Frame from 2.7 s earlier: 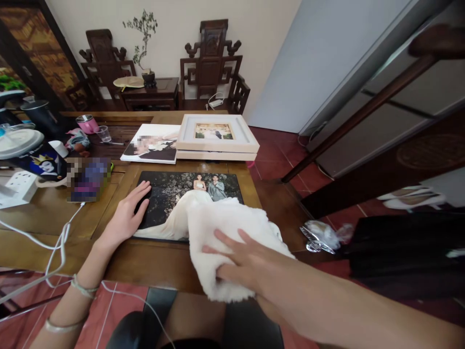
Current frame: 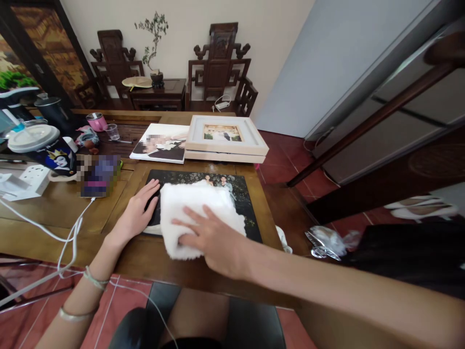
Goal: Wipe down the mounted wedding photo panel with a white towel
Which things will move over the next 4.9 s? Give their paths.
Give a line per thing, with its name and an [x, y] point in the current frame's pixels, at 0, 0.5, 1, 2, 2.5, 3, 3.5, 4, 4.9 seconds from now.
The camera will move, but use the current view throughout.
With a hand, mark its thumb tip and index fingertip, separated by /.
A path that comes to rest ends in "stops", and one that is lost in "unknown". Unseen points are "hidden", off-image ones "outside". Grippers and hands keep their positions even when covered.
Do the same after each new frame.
white towel: [198, 217] [203, 191] [220, 184] [241, 177] [254, 248] [244, 178] [244, 223] [248, 198] [243, 192]
right hand: [211, 247]/[176, 244] [204, 219]/[176, 207] [236, 206]/[206, 203] [259, 195]/[229, 194] [297, 285]/[253, 294] [257, 200]/[227, 193] [281, 251]/[236, 253] [266, 229]/[225, 217] [261, 222]/[224, 212]

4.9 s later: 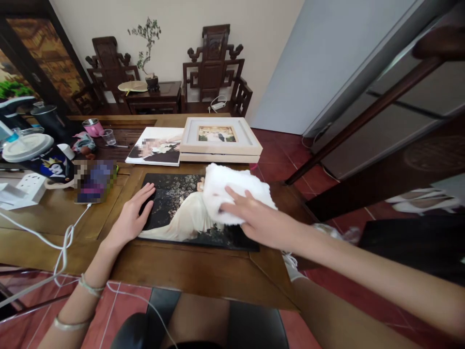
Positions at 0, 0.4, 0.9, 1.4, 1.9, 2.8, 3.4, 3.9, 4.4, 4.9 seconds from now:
white towel: [236, 194] [233, 230] [228, 195] [207, 194] [203, 234] [195, 232] [192, 181] [190, 232] [169, 180] [230, 178]
right hand: [254, 224]/[218, 214] [272, 262]/[228, 264] [235, 223]/[202, 211] [218, 218]/[188, 214] [212, 277]/[176, 263] [203, 273]/[168, 262] [193, 202]/[167, 194] [209, 260]/[174, 266] [166, 190]/[141, 186] [244, 196]/[218, 193]

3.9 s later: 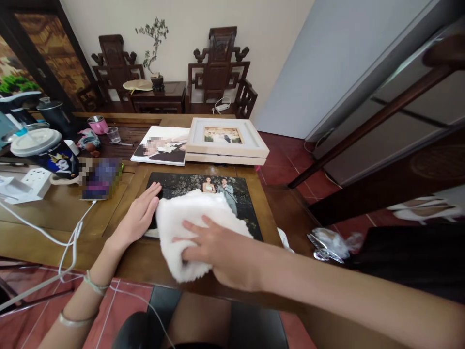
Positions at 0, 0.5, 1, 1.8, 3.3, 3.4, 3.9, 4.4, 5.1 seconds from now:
white towel: [199, 232] [178, 179] [239, 179] [243, 180] [240, 188] [241, 180] [254, 253] [247, 187] [237, 180]
left hand: [158, 198]/[162, 186] [162, 202]/[166, 192] [162, 201]/[165, 189] [165, 201]/[167, 189] stops
right hand: [219, 261]/[183, 265] [175, 189]/[150, 184] [253, 197]/[226, 194] [258, 202]/[228, 198] [262, 210]/[227, 208] [259, 200]/[228, 197] [300, 288]/[254, 299] [264, 215]/[230, 206] [254, 203]/[220, 197]

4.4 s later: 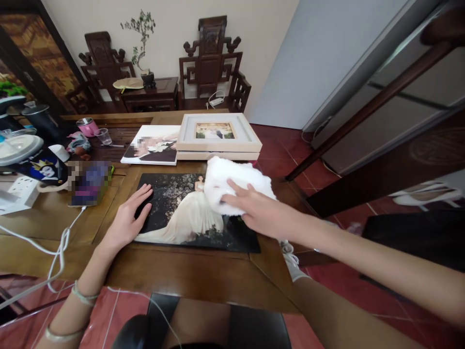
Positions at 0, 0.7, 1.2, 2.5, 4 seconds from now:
white towel: [236, 186] [225, 179] [234, 264] [201, 178] [182, 238]
left hand: [153, 204]/[155, 191] [153, 204]/[154, 191] [153, 204]/[155, 191] [149, 206]/[153, 192] [139, 202]/[148, 190]
right hand: [254, 214]/[220, 206] [243, 202]/[209, 197] [247, 301]/[210, 304] [206, 198]/[180, 191] [200, 271]/[164, 275]

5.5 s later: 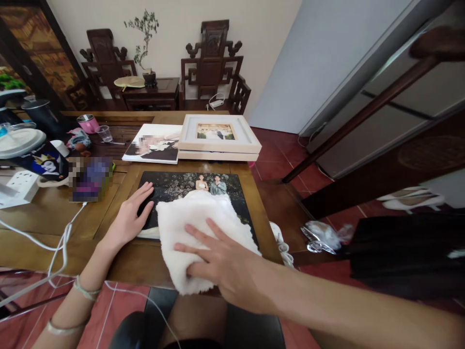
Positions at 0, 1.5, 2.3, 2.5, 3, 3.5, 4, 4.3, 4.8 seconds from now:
white towel: [204, 238] [216, 227] [243, 217] [228, 232] [247, 191] [224, 200] [209, 237] [197, 206] [195, 224]
right hand: [223, 277]/[184, 279] [227, 266]/[192, 257] [253, 265]/[213, 241] [249, 274]/[204, 262] [259, 222]/[224, 209] [245, 225]/[205, 219] [218, 287]/[180, 269] [214, 230]/[181, 230] [202, 262]/[168, 252]

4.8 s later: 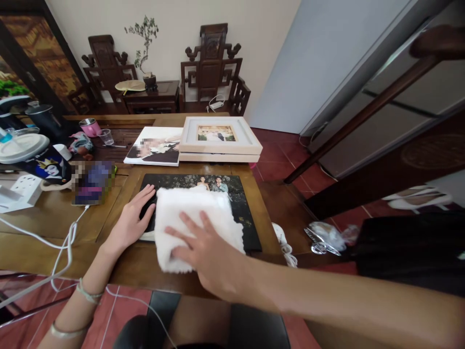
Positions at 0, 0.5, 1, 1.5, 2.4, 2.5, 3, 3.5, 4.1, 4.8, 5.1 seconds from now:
white towel: [196, 227] [213, 179] [194, 245] [204, 187] [178, 181] [168, 181] [222, 178] [200, 224] [207, 235] [217, 199] [198, 228]
right hand: [204, 265]/[170, 255] [218, 201]/[192, 194] [214, 281]/[184, 290] [208, 211]/[180, 201] [177, 195]/[153, 191] [164, 192]/[140, 187] [232, 198]/[206, 194] [219, 253]/[183, 254] [218, 273]/[185, 268] [225, 230]/[194, 220] [219, 261]/[185, 262]

